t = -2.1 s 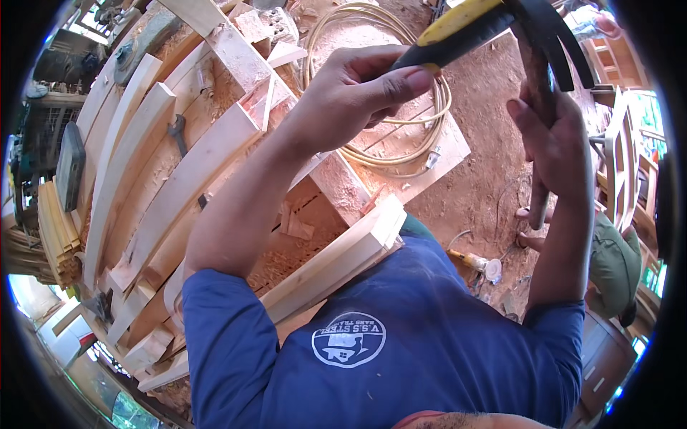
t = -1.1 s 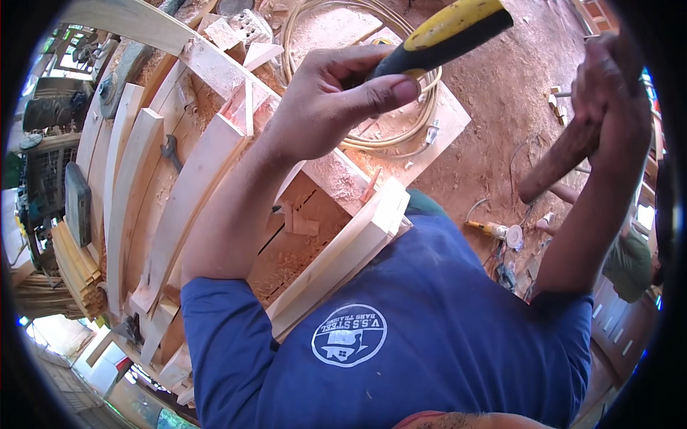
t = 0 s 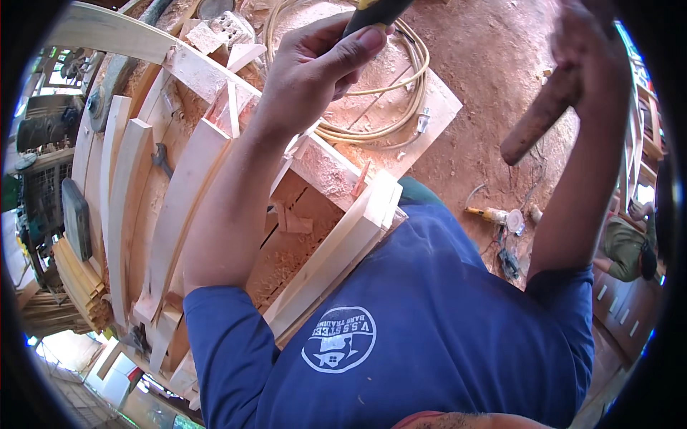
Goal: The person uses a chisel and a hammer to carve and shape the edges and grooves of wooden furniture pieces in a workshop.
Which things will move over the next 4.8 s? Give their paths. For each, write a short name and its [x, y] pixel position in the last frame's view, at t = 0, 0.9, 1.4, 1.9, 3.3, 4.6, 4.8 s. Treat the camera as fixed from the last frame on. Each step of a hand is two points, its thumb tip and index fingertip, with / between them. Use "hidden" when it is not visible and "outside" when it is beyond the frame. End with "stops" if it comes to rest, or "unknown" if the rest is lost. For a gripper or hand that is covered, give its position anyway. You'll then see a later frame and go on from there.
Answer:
chisel with yellow and black handle: [354, 32] [330, 46] [253, 55] [309, 58] [371, 30] [319, 97] [293, 179]
claw hammer with wooden handle: [569, 70] [499, 50] [536, 78] [536, 109] [542, 49] [441, 132] [422, 121]
J-shaped curved wooden piece: [279, 177] [279, 177] [279, 177] [279, 177] [279, 177] [240, 199] [234, 203]
left hand: [372, 28]/[387, 30] [356, 43]/[362, 44] [260, 18]/[271, 33] outside/[333, 1] [366, 22]/[381, 48] [359, 119]/[348, 90] [305, 180]/[310, 146]
right hand: [568, 1]/[566, 5] [489, 20]/[487, 11] [509, 72]/[510, 75] [512, 103]/[513, 103] [522, 16]/[515, 11] [441, 143]/[444, 136] [421, 129]/[424, 119]

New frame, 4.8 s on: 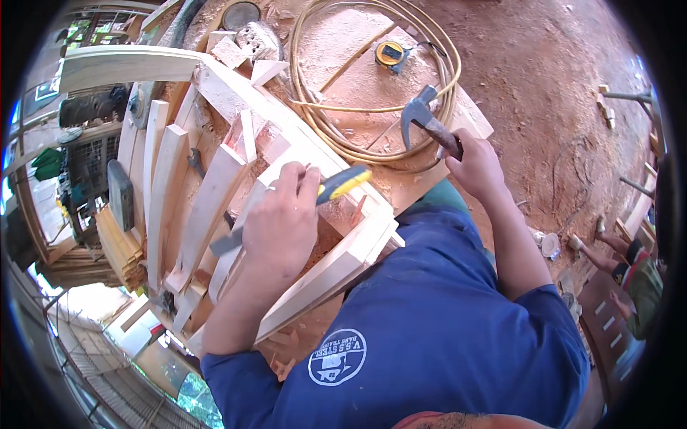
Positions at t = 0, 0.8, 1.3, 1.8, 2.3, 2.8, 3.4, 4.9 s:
chisel with yellow and black handle: [301, 202] [306, 203] [288, 169] [253, 160] [277, 170] [343, 170] [275, 145] [226, 227]
claw hammer with wooden handle: [451, 145] [434, 130] [444, 125] [439, 128] [444, 127] [447, 118] [449, 121] [456, 143]
J-shaped curved wooden piece: [245, 220] [243, 229] [244, 216] [236, 230] [219, 242] [236, 261] [257, 249] [248, 227]
left hand: [312, 203]/[318, 173] [317, 206]/[316, 167] [285, 177]/[294, 147] [279, 172]/[272, 150] [298, 170]/[283, 164] [345, 173]/[344, 166] [315, 157]/[287, 143] [254, 234]/[226, 218]
right hand: [448, 154]/[453, 143] [435, 146]/[438, 127] [437, 140]/[438, 118] [435, 142]/[437, 120] [438, 139]/[445, 121] [441, 133]/[451, 115] [443, 136]/[457, 118] [304, 134]/[311, 113]

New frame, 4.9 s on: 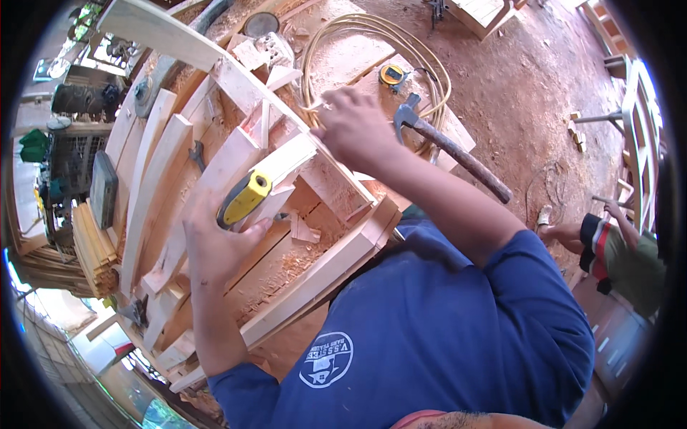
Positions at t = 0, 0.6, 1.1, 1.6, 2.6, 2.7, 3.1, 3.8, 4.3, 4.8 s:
chisel with yellow and black handle: [231, 211] [274, 193] [354, 99] [349, 103] [330, 118] [331, 118] [328, 118] [330, 135] [317, 171] [309, 178]
claw hammer with wooden handle: [449, 147] [449, 147] [439, 141] [472, 174] [473, 163] [473, 163] [473, 162] [490, 159] [559, 145] [565, 133]
J-shaped curved wooden piece: [252, 214] [269, 222] [289, 208] stops
left hand: [259, 222]/[233, 200] [298, 210]/[273, 193] [357, 41]/[396, 72] [368, 29]/[397, 50] [336, 31]/[381, 49] [335, 28]/[380, 48] [333, 21]/[371, 47] [352, 26]/[387, 54] [387, 48]/[408, 73] [407, 61]/[412, 93]
right hand: [315, 132]/[322, 116] [396, 152]/[402, 138] [437, 159]/[443, 136] [459, 173]/[466, 171] [455, 162]/[463, 161] [454, 160]/[462, 159] [453, 162]/[461, 162] [462, 154]/[469, 147] [563, 61]/[558, 78] [552, 41]/[549, 51]

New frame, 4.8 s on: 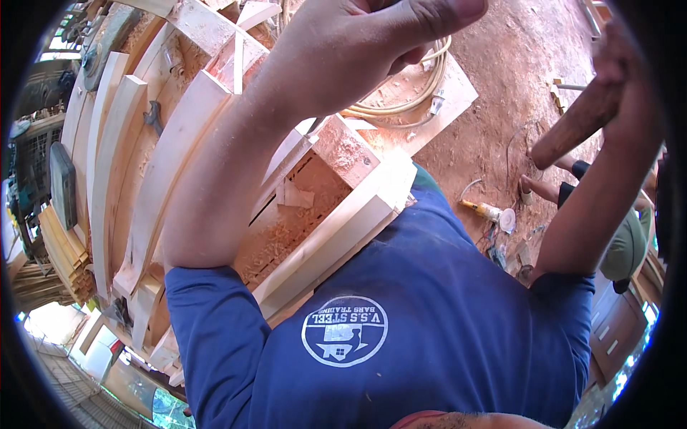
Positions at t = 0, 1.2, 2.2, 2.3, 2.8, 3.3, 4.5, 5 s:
chisel with yellow and black handle: [317, 124] [370, 36] [347, 97] [335, 103] [375, 33] [368, 21] [377, 48] [365, 53]
claw hammer with wooden handle: [596, 102] [568, 99] [583, 96] [560, 73] [566, 83] [558, 105] hidden hidden
left hand: outside/[472, 19] outside outside outside outside/[436, 15] outside outside outside

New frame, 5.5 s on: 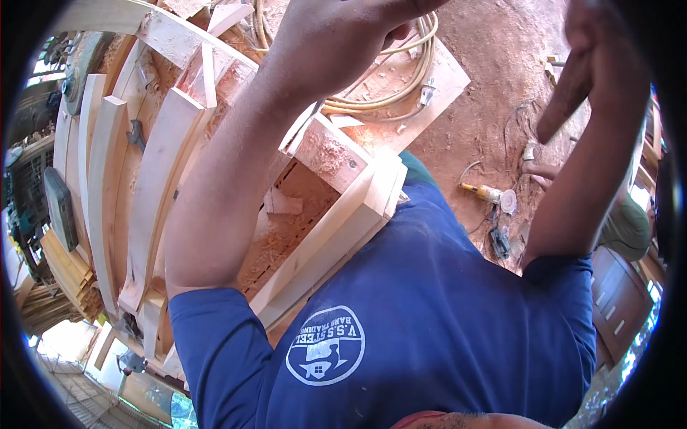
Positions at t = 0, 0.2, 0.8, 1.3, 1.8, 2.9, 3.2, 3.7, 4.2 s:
chisel with yellow and black handle: [313, 110] [325, 85] [367, 10] [224, 168] [228, 180] [247, 155] [261, 196] [280, 206] [270, 213]
claw hammer with wooden handle: [574, 75] [578, 80] [548, 58] [442, 110] [414, 101] [424, 94] [425, 78] [415, 58] [418, 61]
J-shaped curved wooden piece: [273, 177] [273, 177] [273, 177] [243, 209] [238, 229] [225, 237] [234, 260] [246, 260] [237, 263]
left hand: outside/[443, 4] outside/[452, 8] outside/[407, 8] [272, 187]/[228, 153] [274, 211]/[241, 175] [304, 188]/[263, 139] [298, 190]/[268, 175] [322, 203]/[286, 183] [292, 169]/[259, 188]

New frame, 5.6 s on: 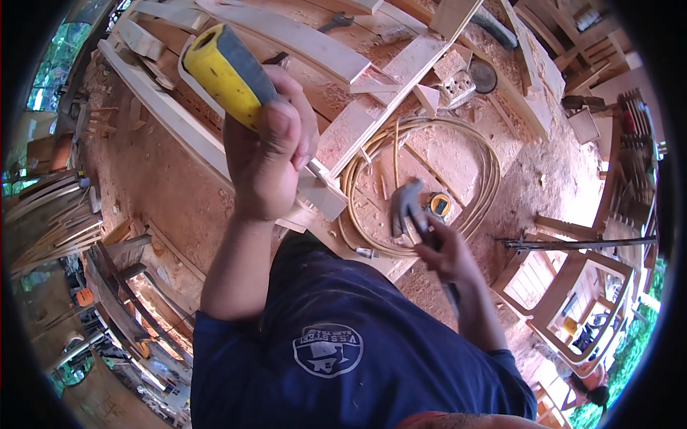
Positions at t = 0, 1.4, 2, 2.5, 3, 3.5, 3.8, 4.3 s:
chisel with yellow and black handle: [268, 116] [261, 163] [271, 147] [280, 134] [305, 190] [356, 193] [388, 244] [442, 215]
claw hammer with wooden handle: [432, 241] outside [447, 17] [471, 117] [414, 252] [421, 250] stops
J-shaped curved wooden piece: [223, 123] [223, 123] [223, 123] [223, 123] [223, 123] [223, 123] [223, 123] [259, 118]
left hand: [269, 116]/[293, 89] [249, 156]/[274, 131] [221, 158]/[246, 133] [207, 89]/[257, 87] [334, 213]/[326, 182] [365, 208]/[392, 190] [370, 247]/[392, 235] [253, 169]/[291, 133]
right hand: [417, 248]/[420, 217] [363, 123]/[334, 80] [385, 156]/[377, 120] [452, 129]/[427, 88] [403, 244]/[408, 221] [438, 217]/[418, 203] [400, 272]/[389, 216] [402, 258]/[435, 225]

